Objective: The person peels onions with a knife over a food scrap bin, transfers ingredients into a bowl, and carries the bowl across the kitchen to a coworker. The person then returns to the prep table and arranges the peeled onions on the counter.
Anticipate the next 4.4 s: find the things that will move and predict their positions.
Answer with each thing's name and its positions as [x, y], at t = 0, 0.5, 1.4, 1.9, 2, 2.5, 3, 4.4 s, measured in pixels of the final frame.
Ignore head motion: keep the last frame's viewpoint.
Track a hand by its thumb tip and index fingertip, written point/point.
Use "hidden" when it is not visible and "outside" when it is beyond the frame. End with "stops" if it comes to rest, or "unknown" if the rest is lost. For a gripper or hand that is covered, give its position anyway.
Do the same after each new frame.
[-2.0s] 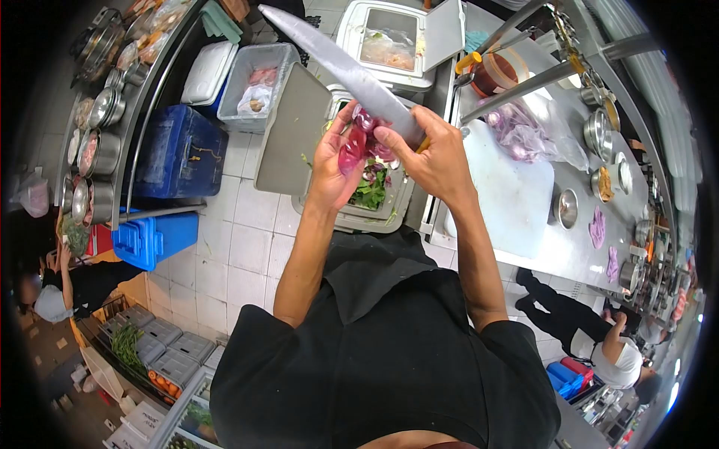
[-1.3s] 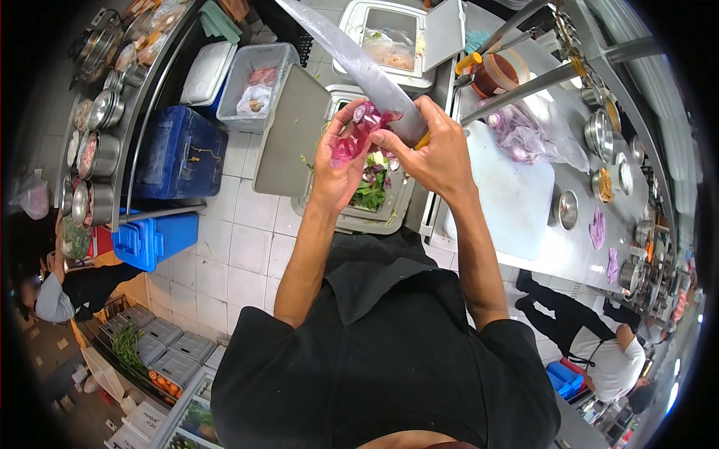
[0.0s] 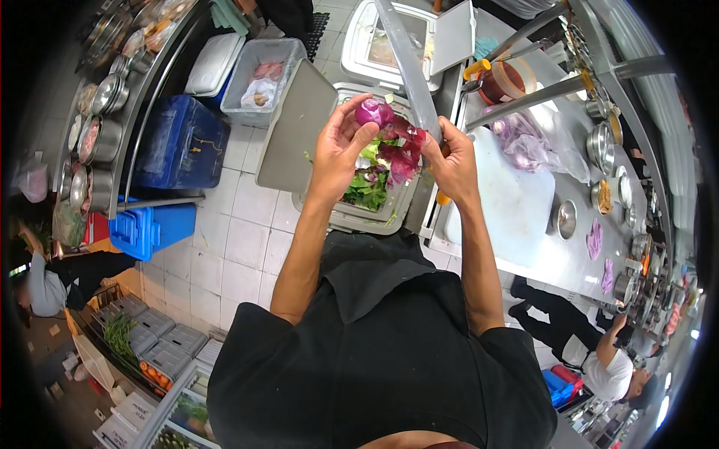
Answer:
large knife with orange handle: [417, 92] [397, 94] [370, 98] [380, 93] [388, 92] [374, 97] [380, 98] [368, 100]
peeled red onion: [373, 113] [349, 114] [365, 139] [363, 135] [364, 136] [370, 136] [376, 135] [366, 138]
red onion skin: [403, 152] [388, 141] hidden hidden hidden hidden hidden hidden
left hand: [380, 123]/[373, 95] [330, 116]/[351, 97] [354, 138]/[369, 120] [349, 128]/[363, 126] [349, 128]/[364, 127] [354, 125]/[373, 124] [357, 122]/[380, 121] [340, 114]/[375, 125]
right hand: [413, 132]/[415, 133] [401, 127]/[416, 129] [379, 141]/[402, 134] [392, 133]/[414, 137] [393, 130]/[415, 136] [385, 137]/[405, 141] [388, 139]/[412, 138] [385, 126]/[408, 144]

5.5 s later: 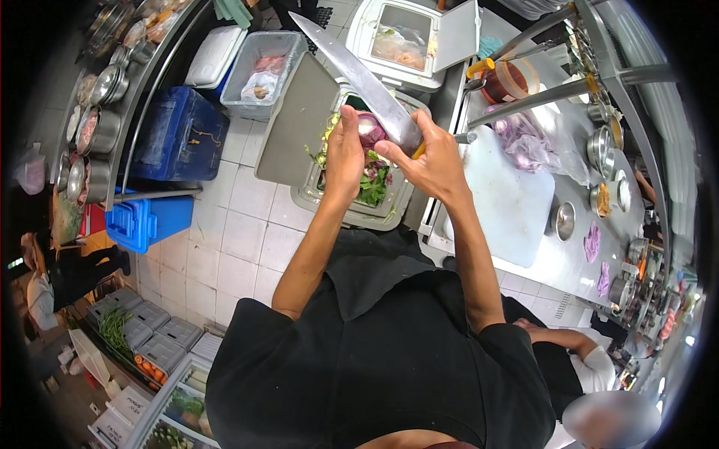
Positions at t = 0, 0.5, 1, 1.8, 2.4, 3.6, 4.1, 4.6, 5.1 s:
large knife with orange handle: [377, 98] [382, 96] [378, 94] [380, 91] [400, 95] [486, 214] [498, 194] [499, 201] [499, 201]
peeled red onion: [370, 130] [368, 131] [369, 129] [374, 126] [354, 121] [576, 174] hidden hidden hidden
left hand: [339, 103]/[374, 123] [335, 109]/[375, 116] [340, 108]/[372, 118] [350, 104]/[375, 121] [338, 110]/[366, 115] [588, 179]/[583, 166] [554, 150]/[555, 133] [559, 148]/[558, 136] [555, 254]/[559, 247]
right hand: [377, 142]/[404, 126] [396, 121]/[405, 135] [392, 124]/[407, 135] [384, 126]/[411, 123] [406, 113]/[413, 123] [494, 215]/[501, 220] [516, 218]/[526, 211] [555, 283]/[554, 282] [505, 292]/[504, 291]

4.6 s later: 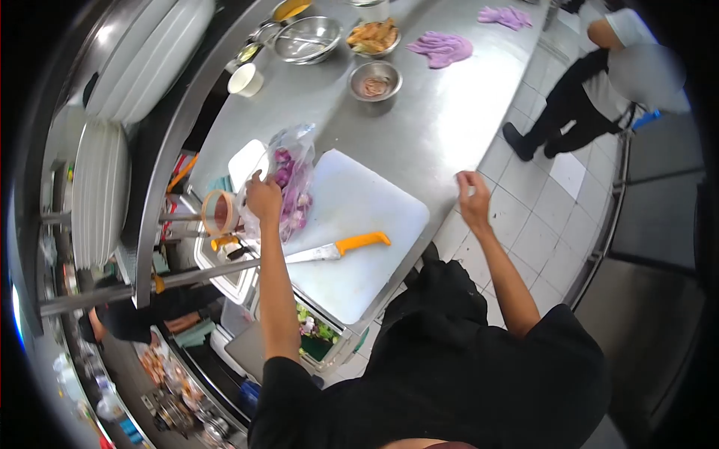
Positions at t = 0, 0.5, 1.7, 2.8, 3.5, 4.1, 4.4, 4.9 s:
cream plastic onion basket: hidden [470, 189] hidden hidden [450, 178] [445, 184] [434, 188] [456, 176]
left hand: [272, 174]/[262, 169] [416, 167]/[409, 157] [470, 121]/[466, 111] [470, 125]/[465, 113] [466, 126]/[462, 116] [465, 127]/[461, 116] [461, 126]/[455, 118] [464, 127]/[450, 117]
right hand: [460, 174]/[460, 173] [480, 211]/[481, 210] [444, 136]/[441, 132] [482, 121]/[481, 122] [435, 171]/[437, 166] [428, 187]/[429, 181] [419, 182]/[422, 176] [456, 180]/[460, 175]

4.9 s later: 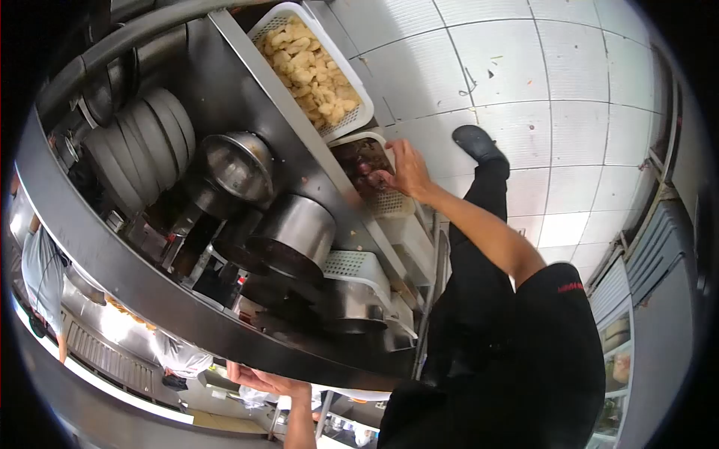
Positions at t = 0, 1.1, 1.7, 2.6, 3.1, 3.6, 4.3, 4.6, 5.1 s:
handful of unpeeled red onions: hidden hidden [396, 174] [447, 232] [274, 377] [282, 379] stops
left hand: [256, 367]/[236, 350] [255, 360]/[235, 347] [258, 366]/[241, 355] [253, 368]/[233, 363] [220, 389]/[220, 371] [295, 379]/[265, 370] unknown
right hand: [378, 170]/[376, 152] [374, 186]/[360, 169] [388, 193]/[372, 181] [416, 230]/[419, 208] [288, 382]/[272, 382] [405, 312]/[403, 309] [380, 204]/[370, 186] [359, 172]/[347, 157] [364, 164]/[351, 158]

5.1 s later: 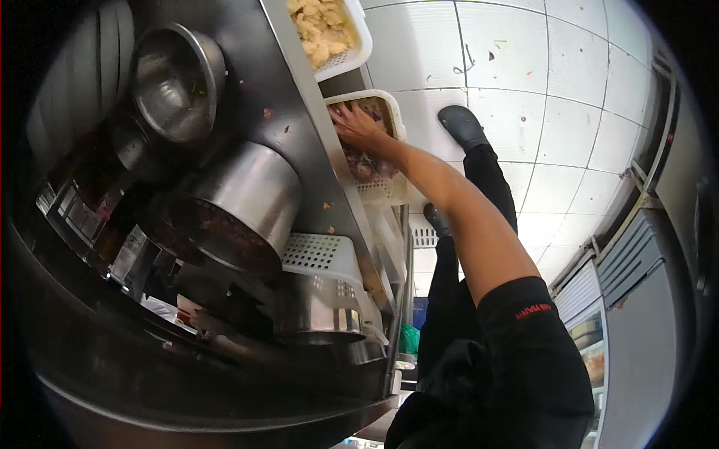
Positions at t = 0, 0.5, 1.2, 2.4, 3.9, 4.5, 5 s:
white paper bowl of food: hidden hidden hidden [127, 432] outside hidden hidden
handful of unpeeled red onions: hidden hidden [330, 128] [218, 448] [223, 431] stops
right hand: [338, 128]/[322, 120] [338, 163]/[322, 132] [324, 146]/[304, 136] outside unknown

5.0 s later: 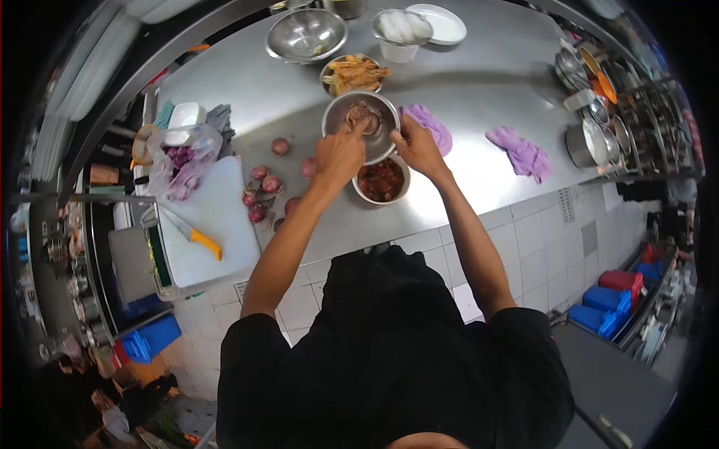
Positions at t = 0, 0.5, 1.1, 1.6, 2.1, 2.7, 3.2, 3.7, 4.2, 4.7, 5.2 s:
small steel bowl: [361, 126] [399, 142] [401, 138] [399, 146] [417, 135] [553, 214] [628, 147] [610, 147] [610, 147] hidden hidden
white paper bowl of food: [382, 181] [382, 181] [382, 181] [382, 181] [382, 181] [403, 174] [469, 167] [649, 187] [665, 248] [674, 253] [674, 256]
sliced onion rings: [362, 118] [392, 159] [387, 186] [387, 186] [387, 186] [405, 176] [471, 167] [649, 188] [665, 247] [673, 251] hidden
left hand: [359, 139]/[365, 123] [391, 175]/[387, 165] [377, 140]/[382, 126] [395, 152]/[397, 141] [377, 181]/[372, 178] [361, 181]/[347, 174] [405, 168]/[396, 160] [609, 161]/[609, 158] [647, 233]/[646, 232] [666, 246]/[664, 243] [693, 277]/[692, 278]
right hand: [390, 130]/[399, 129] [430, 147]/[437, 146] [432, 145]/[439, 145] [427, 155]/[435, 157] [445, 148]/[450, 150] [561, 228]/[561, 228] [635, 159]/[631, 158] [605, 218]/[599, 229] [647, 264]/[643, 264] [656, 262]/[654, 262] [663, 264]/[662, 264]

